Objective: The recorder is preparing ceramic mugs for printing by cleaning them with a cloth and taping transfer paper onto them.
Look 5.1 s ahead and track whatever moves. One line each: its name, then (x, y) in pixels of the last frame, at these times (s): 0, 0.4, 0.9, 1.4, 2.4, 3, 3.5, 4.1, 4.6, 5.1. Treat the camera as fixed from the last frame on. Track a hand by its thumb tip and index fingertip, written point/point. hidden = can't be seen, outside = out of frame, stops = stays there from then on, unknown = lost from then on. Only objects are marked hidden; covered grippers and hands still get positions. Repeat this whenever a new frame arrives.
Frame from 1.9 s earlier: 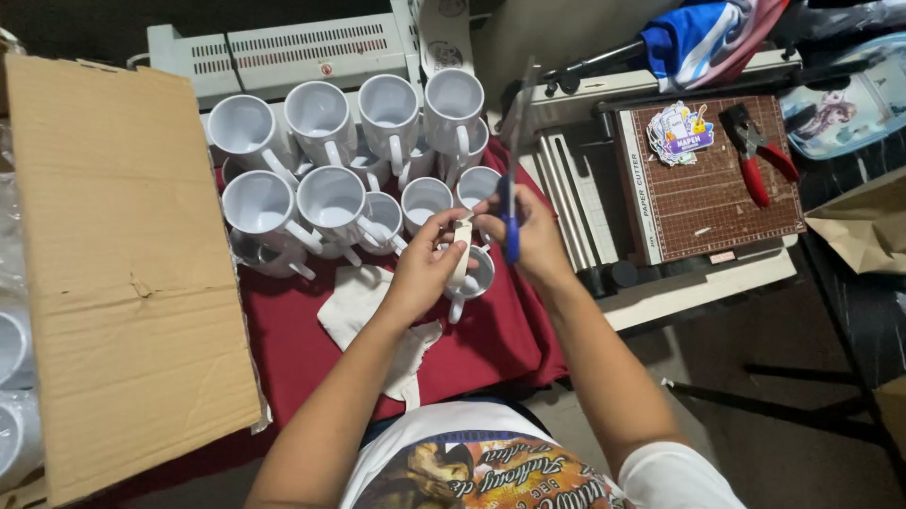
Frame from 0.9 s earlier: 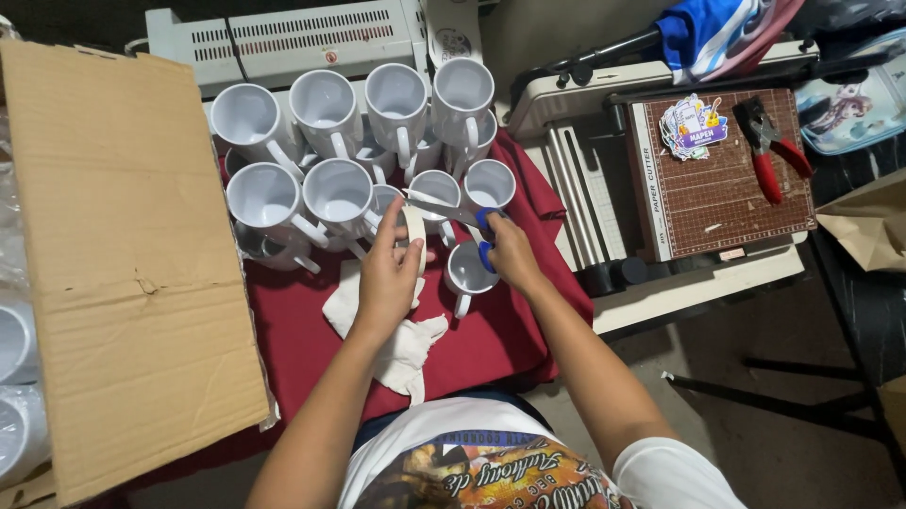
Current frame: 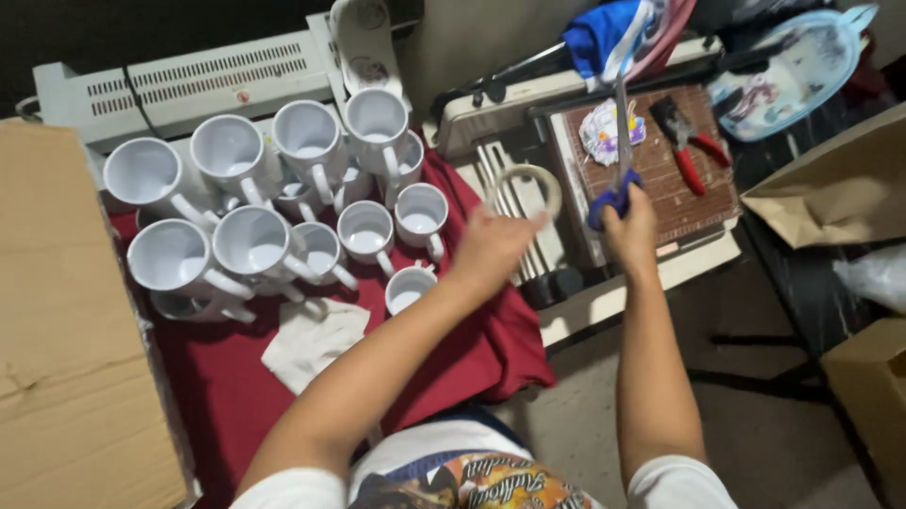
roll of masking tape: (525, 197) (607, 202) stops
printed transfer paper strip: (364, 49) (364, 49) (364, 49) (364, 49) (369, 53) (338, 35) (383, 220) (488, 250) (486, 297) (459, 300)
left hand: (525, 237)/(546, 216) (608, 240)/(608, 233) (556, 152)/(560, 141) (360, 82)/(360, 79) (348, 88)/(344, 69) (348, 66)/(376, 63) (378, 227)/(399, 225) (420, 325)/(389, 298) (396, 301)/(401, 292) (400, 299)/(389, 306)
right hand: (607, 206)/(621, 185) (634, 210)/(653, 186) (576, 149)/(585, 123) (403, 93)/(397, 77) (388, 103)/(385, 97) (397, 141)/(394, 119) (441, 213)/(445, 185) (512, 235)/(501, 225) (504, 273)/(493, 261) (452, 275)/(445, 268)

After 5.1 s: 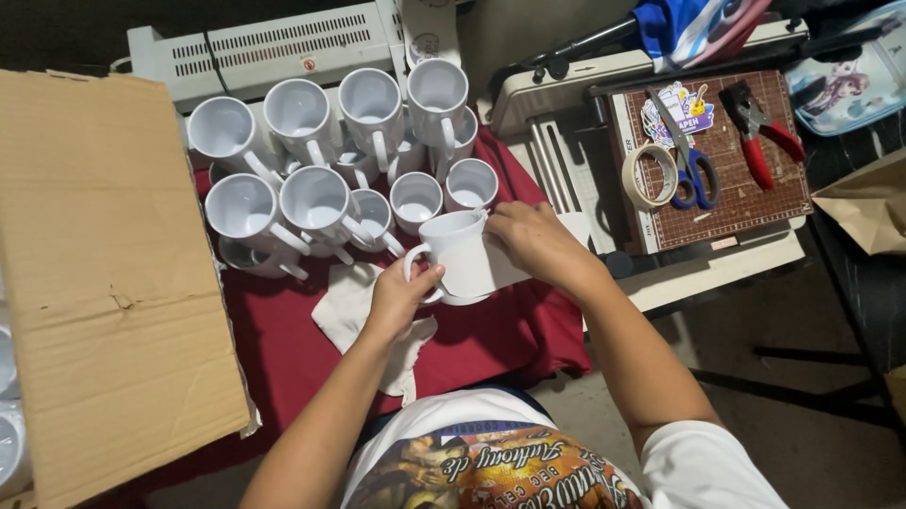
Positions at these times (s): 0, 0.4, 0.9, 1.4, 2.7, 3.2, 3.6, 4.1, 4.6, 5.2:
printed transfer paper strip: (507, 260) (489, 244) (462, 248) (466, 262) (489, 265) (487, 258) (492, 257) (499, 253) (495, 256) (482, 242)
white ceramic mug: (459, 254) (453, 245) (451, 239) (458, 246) (479, 242) (478, 238) (474, 236) (480, 236) (480, 235) (466, 222)
left hand: (442, 267)/(430, 273) (432, 261)/(407, 273) (427, 254)/(414, 262) (434, 267)/(427, 264) (413, 232)/(439, 220) (471, 278)/(420, 214) (477, 277)/(417, 216) (485, 286)/(432, 208) (447, 294)/(434, 214) (463, 266)/(433, 206)
right hand: (496, 243)/(490, 236) (479, 229)/(481, 211) (467, 259)/(489, 212) (467, 276)/(478, 214) (508, 264)/(471, 221) (506, 254)/(472, 211) (493, 264)/(482, 206) (501, 266)/(483, 208) (501, 262)/(481, 210) (486, 247)/(479, 204)

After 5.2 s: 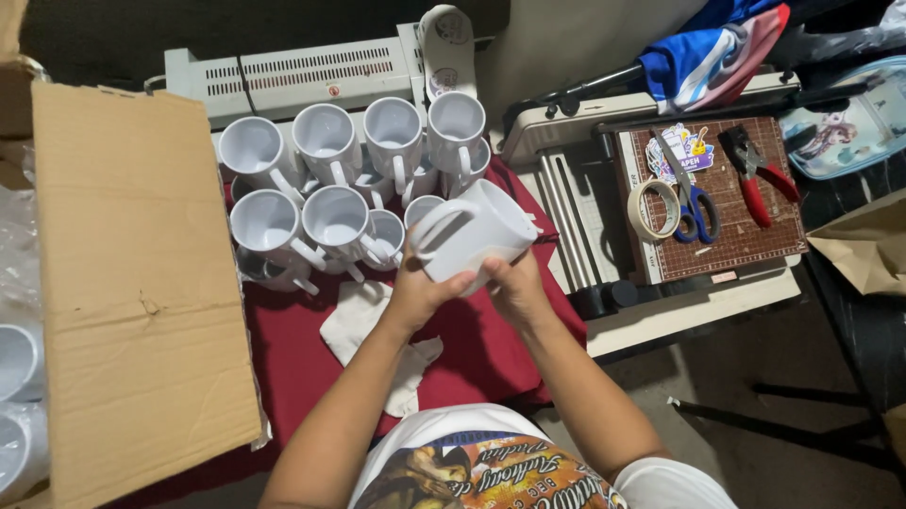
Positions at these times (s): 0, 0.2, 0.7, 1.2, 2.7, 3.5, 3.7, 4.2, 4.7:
printed transfer paper strip: (488, 256) (464, 261) (453, 254) (427, 246) (435, 237) (430, 233) (428, 231) (430, 231) (438, 233)
white ceramic mug: (476, 236) (457, 234) (438, 232) (415, 215) (422, 210) (413, 201) (409, 199) (408, 204) (420, 210)
left hand: (471, 278)/(443, 220) (438, 279)/(423, 219) (429, 280)/(406, 208) (426, 239)/(393, 203) (432, 240)/(395, 196) (425, 235)/(385, 193) (425, 232)/(381, 191) (425, 237)/(373, 193) (426, 243)/(386, 201)
right hand: (494, 261)/(486, 221) (524, 253)/(482, 215) (502, 209)/(496, 211) (445, 235)/(442, 219) (441, 211)/(450, 189) (439, 213)/(428, 200) (437, 208)/(429, 193) (426, 217)/(437, 136) (425, 211)/(446, 141)

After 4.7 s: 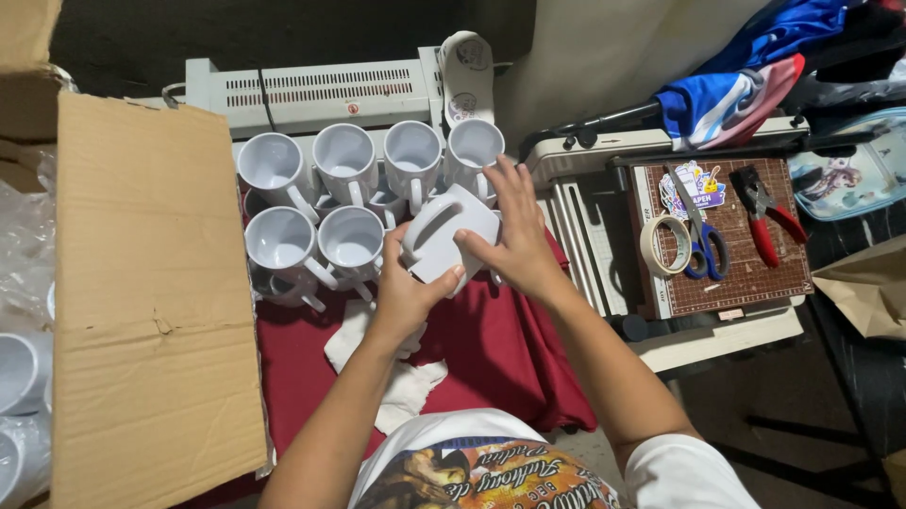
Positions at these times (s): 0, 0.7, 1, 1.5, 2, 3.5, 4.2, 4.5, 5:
printed transfer paper strip: (470, 262) (454, 232) (459, 237) (452, 226) (476, 237) (457, 250) (476, 297) (470, 298) (419, 260)
white ceramic mug: (453, 238) (470, 251) (474, 258) (464, 235) (488, 236) (461, 242) (479, 287) (473, 279) (429, 230)
left hand: (458, 272)/(417, 226) (470, 302)/(418, 227) (479, 307)/(436, 242) (457, 269)/(468, 259) (493, 316)/(471, 244) (473, 265)/(437, 212) (489, 310)/(451, 253) (476, 322)/(450, 253) (436, 300)/(407, 272)
right hand: (459, 240)/(483, 171) (530, 228)/(521, 233) (567, 203)/(562, 205) (507, 231)/(520, 188) (506, 240)/(545, 155) (487, 256)/(502, 251) (514, 295)/(512, 276) (519, 289)/(518, 301) (456, 261)/(453, 266)

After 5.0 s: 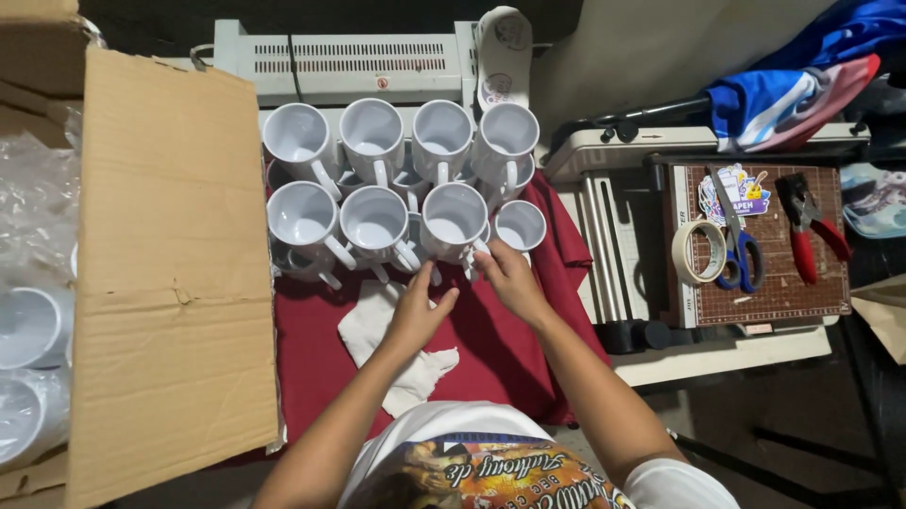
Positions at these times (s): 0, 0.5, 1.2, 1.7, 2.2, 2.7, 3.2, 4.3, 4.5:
white ceramic mug: (454, 219) (424, 213) stops
white ceramic mug: hidden hidden (41, 265) (41, 265) (134, 228) (64, 164) outside outside outside
clear plastic bag: hidden hidden (33, 245) (33, 245) (141, 203) (117, 179) outside outside outside
left hand: (455, 291)/(427, 260) (459, 290)/(431, 259) (371, 288)/(343, 242) (54, 243)/(52, 227) (144, 226)/(142, 226) (77, 177)/(87, 187) outside outside outside
right hand: (478, 253)/(475, 258) (466, 253)/(470, 252) (361, 205)/(355, 185) (7, 208)/outside (95, 187)/(118, 176) outside/(6, 48) (32, 71)/(4, 13) outside outside/(9, 121)

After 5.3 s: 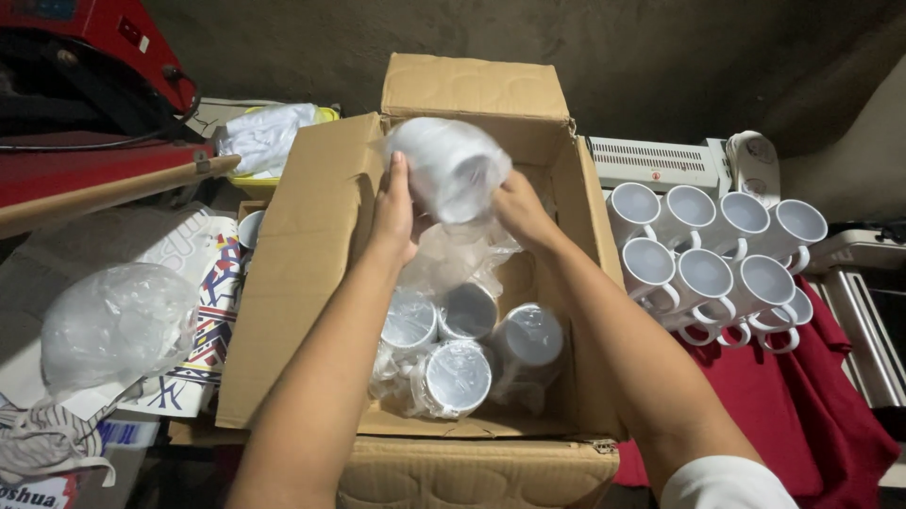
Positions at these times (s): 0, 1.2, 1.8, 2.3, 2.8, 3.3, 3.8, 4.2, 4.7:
white ceramic mug: (447, 168) (466, 183) (463, 200) (471, 191) (467, 186) (472, 177) (485, 146) (474, 148) (478, 139)
clear plastic bag: (456, 177) (485, 187) (477, 196) (482, 195) (460, 192) (411, 170) (495, 231) (481, 262) (509, 278)
left hand: (393, 150)/(406, 151) (456, 175)/(457, 168) (458, 162)/(449, 163) (449, 185)/(439, 178) (426, 175)/(423, 170) (485, 230)/(469, 163) (493, 235)/(477, 203) (517, 292)/(503, 296) (494, 225)/(466, 197)
right hand: (470, 188)/(458, 182) (496, 178)/(485, 163) (485, 200)/(469, 169) (498, 193)/(485, 154) (496, 173)/(489, 160) (507, 157)/(495, 144) (523, 143)/(512, 129) (520, 150)/(506, 136) (509, 162)/(497, 158)

